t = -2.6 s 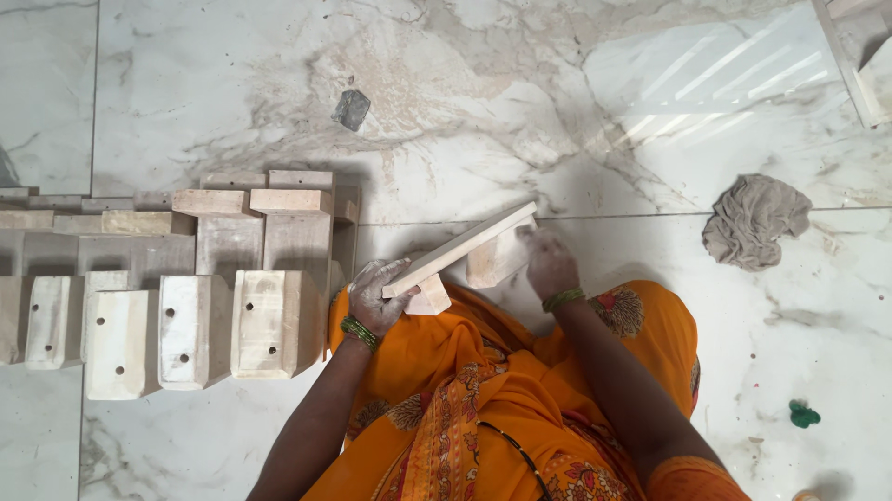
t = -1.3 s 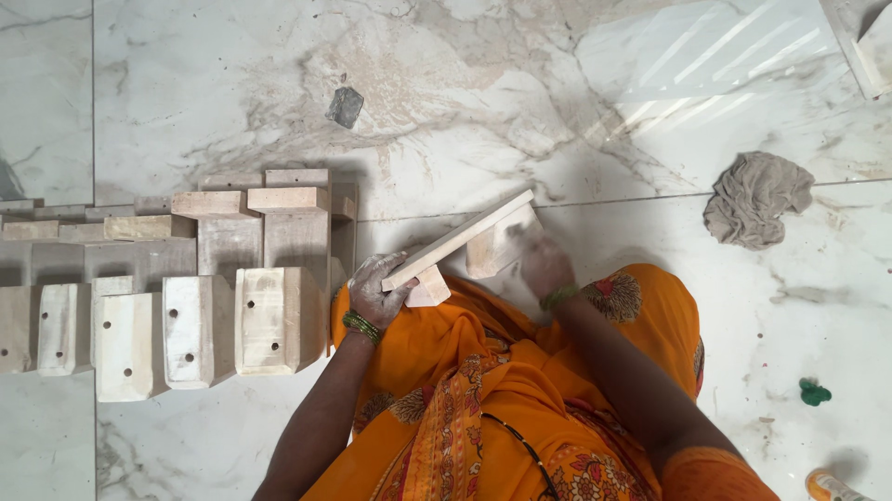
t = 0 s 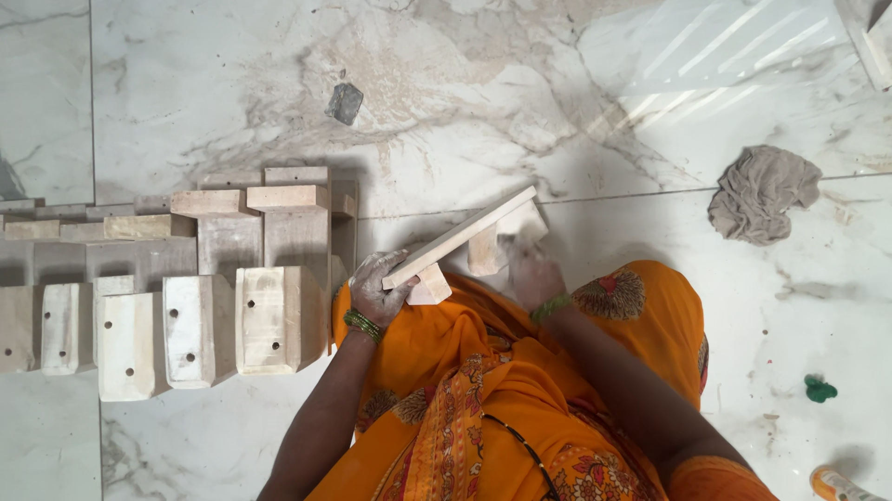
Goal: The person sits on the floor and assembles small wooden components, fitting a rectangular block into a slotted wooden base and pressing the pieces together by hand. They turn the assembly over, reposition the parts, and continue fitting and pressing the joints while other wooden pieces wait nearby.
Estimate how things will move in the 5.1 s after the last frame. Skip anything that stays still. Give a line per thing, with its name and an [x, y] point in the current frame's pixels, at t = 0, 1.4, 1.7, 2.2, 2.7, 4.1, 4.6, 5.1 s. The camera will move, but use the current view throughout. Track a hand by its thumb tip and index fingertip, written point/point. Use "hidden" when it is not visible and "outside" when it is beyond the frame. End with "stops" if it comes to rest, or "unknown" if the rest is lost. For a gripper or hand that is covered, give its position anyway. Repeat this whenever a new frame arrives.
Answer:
small grey sandpaper piece: [506, 241] [511, 243] [538, 225] [537, 224] [532, 222] [502, 255] [499, 239] [503, 223]
right hand: [517, 252]/[512, 237] [522, 255]/[515, 245] [541, 239]/[534, 226] [538, 235]/[534, 224] [538, 235]/[531, 222] [509, 271]/[499, 252] [508, 263]/[498, 240] [517, 242]/[501, 222]

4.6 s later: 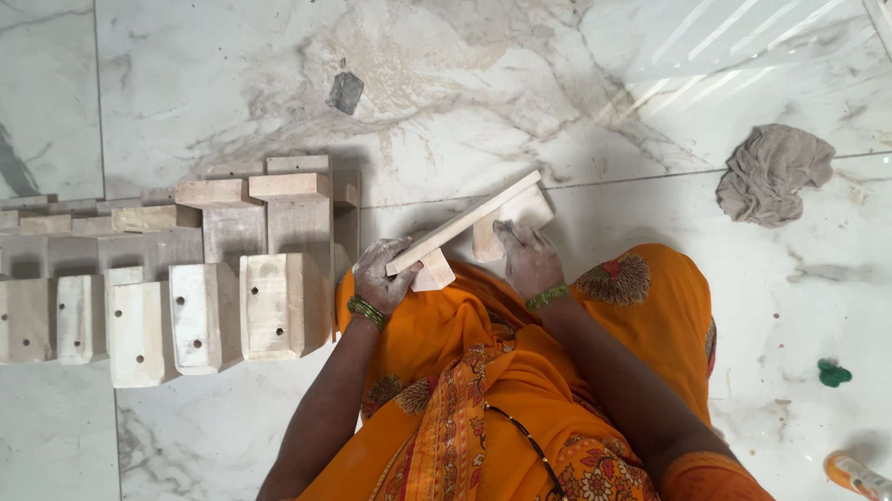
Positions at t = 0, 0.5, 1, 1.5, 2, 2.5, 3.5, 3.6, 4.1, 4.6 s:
wooden base with two attached blocks: [470, 230] [470, 227] [471, 228] [470, 229] [463, 206] [480, 218] [464, 258] [459, 260] [455, 262] [477, 266]
small grey sandpaper piece: [503, 227] [507, 210] [525, 206] [507, 240] [571, 222] [567, 209] [545, 211] [520, 214] [517, 224] [550, 199]
left hand: [421, 263]/[406, 241] [420, 261]/[407, 239] [422, 260]/[409, 240] [420, 262]/[407, 241] [398, 230]/[395, 224] [418, 229]/[425, 230] [415, 299]/[424, 293] [411, 301]/[418, 297] [394, 327]/[372, 313] [444, 338]/[463, 302]
right hand: [512, 250]/[501, 227] [521, 229]/[505, 209] [544, 222]/[533, 212] [523, 255]/[516, 234] [566, 229]/[566, 215] [568, 216]/[570, 199] [544, 212]/[544, 206] [528, 222]/[526, 220] [523, 232]/[524, 223] [553, 202]/[556, 205]

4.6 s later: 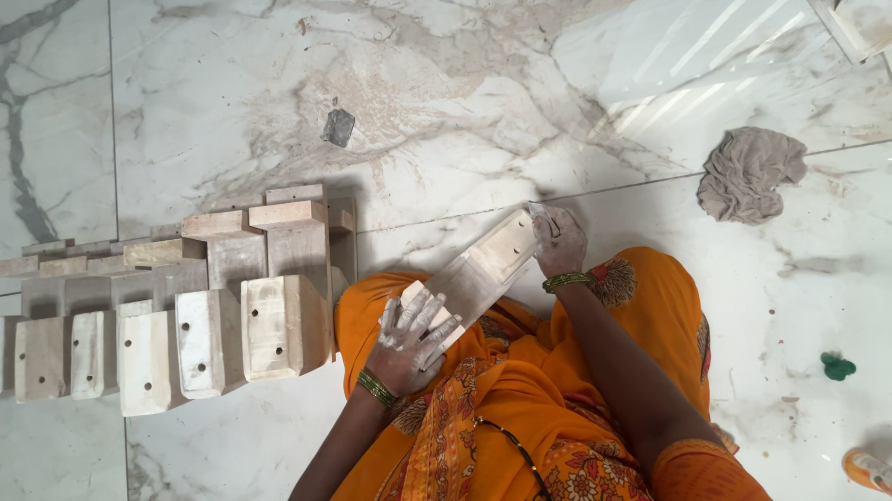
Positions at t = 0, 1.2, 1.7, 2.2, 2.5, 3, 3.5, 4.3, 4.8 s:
small grey sandpaper piece: [538, 213] [529, 224] [531, 224] [539, 222] [486, 232] [488, 223] [486, 228] [531, 229] [540, 234]
left hand: [443, 353]/[458, 316] [432, 297]/[398, 262] [435, 298]/[401, 259] stops
right hand: [541, 215]/[544, 218] [536, 234]/[531, 232] [538, 227]/[527, 226] [545, 225]/[540, 229] [506, 236]/[494, 229] [506, 232]/[506, 226] [505, 233]/[487, 226] [541, 233]/[528, 233] [542, 241]/[536, 238]

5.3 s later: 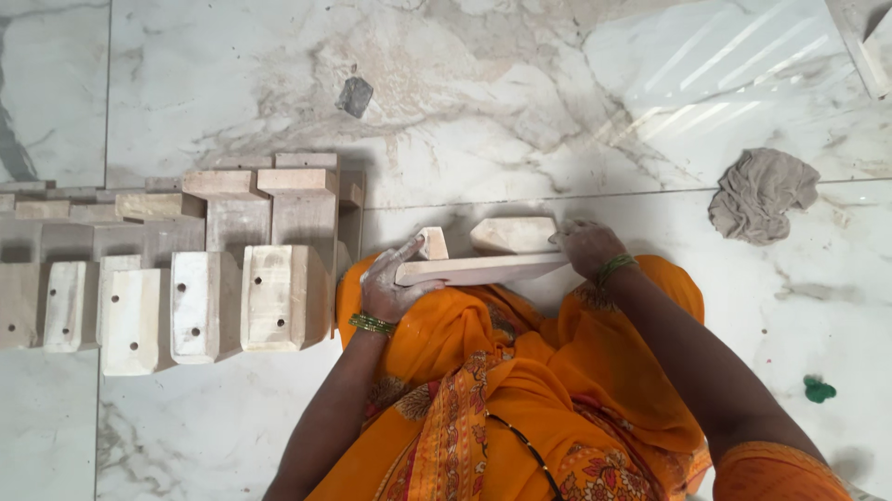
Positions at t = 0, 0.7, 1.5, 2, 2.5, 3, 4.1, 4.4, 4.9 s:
small grey sandpaper piece: [560, 235] [516, 239] [504, 226] [497, 218] [501, 226] [512, 236] [510, 237] [531, 242] [531, 240]
right hand: [554, 239]/[559, 238] [526, 246]/[520, 242] [571, 246]/[571, 248] [511, 225]/[497, 215] [525, 235]/[512, 227] [530, 242]/[516, 234] [515, 240]/[510, 232] [533, 245]/[534, 242] [529, 242]/[531, 240]

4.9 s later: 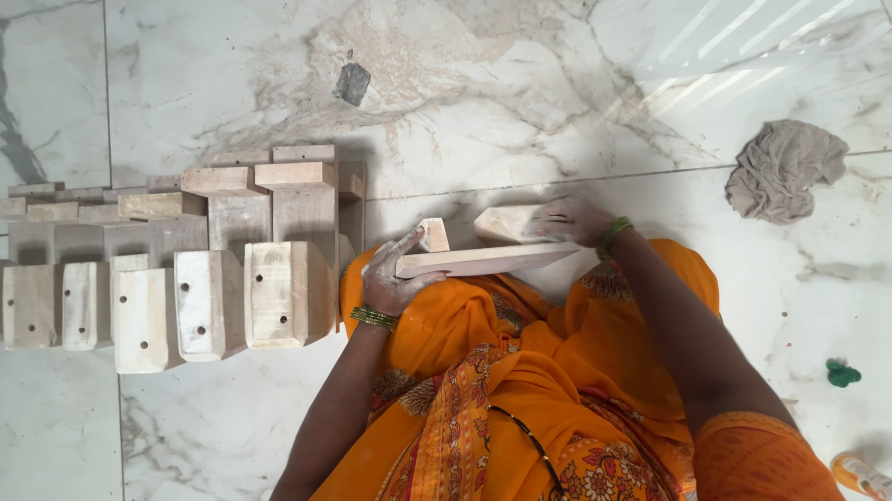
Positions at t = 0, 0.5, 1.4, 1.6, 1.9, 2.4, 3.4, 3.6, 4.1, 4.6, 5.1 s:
small grey sandpaper piece: [538, 225] [536, 227] [521, 223] [538, 222] [539, 218] [552, 218] [556, 209] [514, 211] [518, 212] [531, 205] [535, 206]
right hand: [536, 228]/[538, 225] [532, 233]/[531, 230] [518, 230]/[518, 222] [535, 229]/[537, 223] [533, 224]/[535, 218] [538, 216]/[550, 223] [542, 202]/[546, 202] [510, 207]/[518, 209] [514, 203]/[522, 215] [522, 205]/[530, 213] [530, 203]/[538, 217]

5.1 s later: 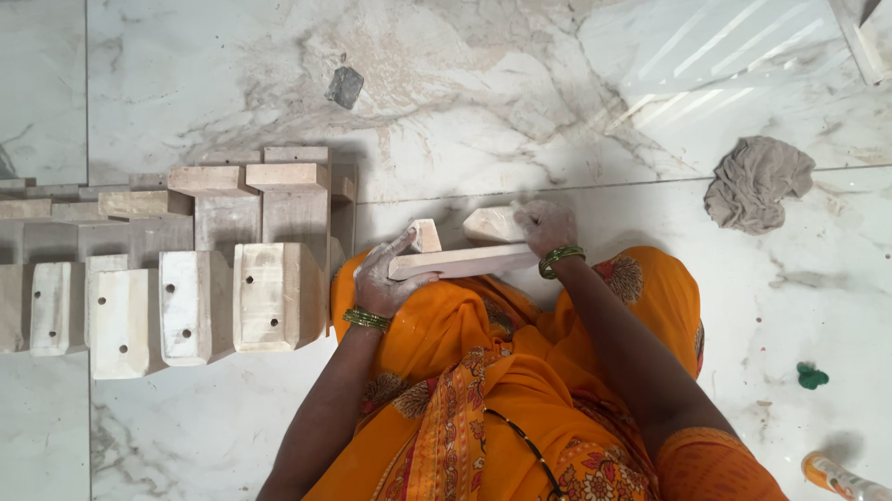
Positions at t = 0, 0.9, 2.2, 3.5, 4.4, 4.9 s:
wooden base with two attached blocks: [472, 252] [475, 250] [471, 252] [478, 247] [499, 186] [510, 176]
small grey sandpaper piece: [524, 213] [549, 212] [476, 208] [527, 181] [561, 217] [561, 217]
left hand: [438, 278]/[411, 230] [438, 278]/[412, 231] [437, 277]/[410, 230] [437, 275]/[413, 224] [516, 221]/[487, 145] [519, 173]/[473, 100]
right hand: [519, 210]/[527, 223] [542, 198]/[553, 212] [500, 199]/[485, 195] [526, 175]/[522, 182] [559, 205]/[554, 209] [560, 204]/[557, 204]

